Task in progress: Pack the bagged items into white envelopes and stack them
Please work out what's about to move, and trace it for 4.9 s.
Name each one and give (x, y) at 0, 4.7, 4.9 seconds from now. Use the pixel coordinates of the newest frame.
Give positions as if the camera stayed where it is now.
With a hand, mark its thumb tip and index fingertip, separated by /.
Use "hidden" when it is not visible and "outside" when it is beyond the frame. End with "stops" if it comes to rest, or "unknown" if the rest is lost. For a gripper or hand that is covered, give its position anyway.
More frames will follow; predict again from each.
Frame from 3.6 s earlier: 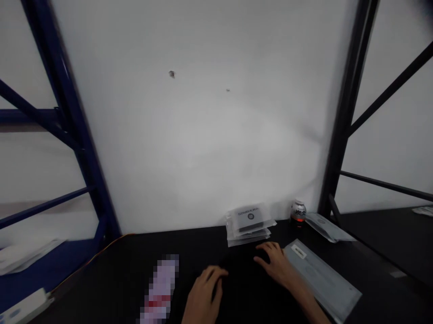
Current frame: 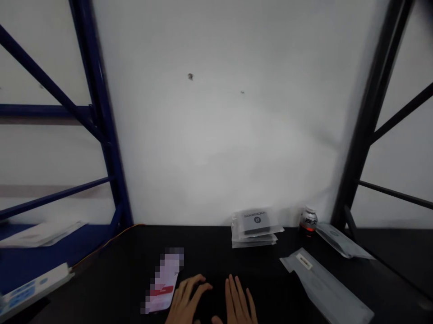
right hand: (209, 313)/(227, 282) (282, 307)/(273, 296) (310, 298)/(312, 288)

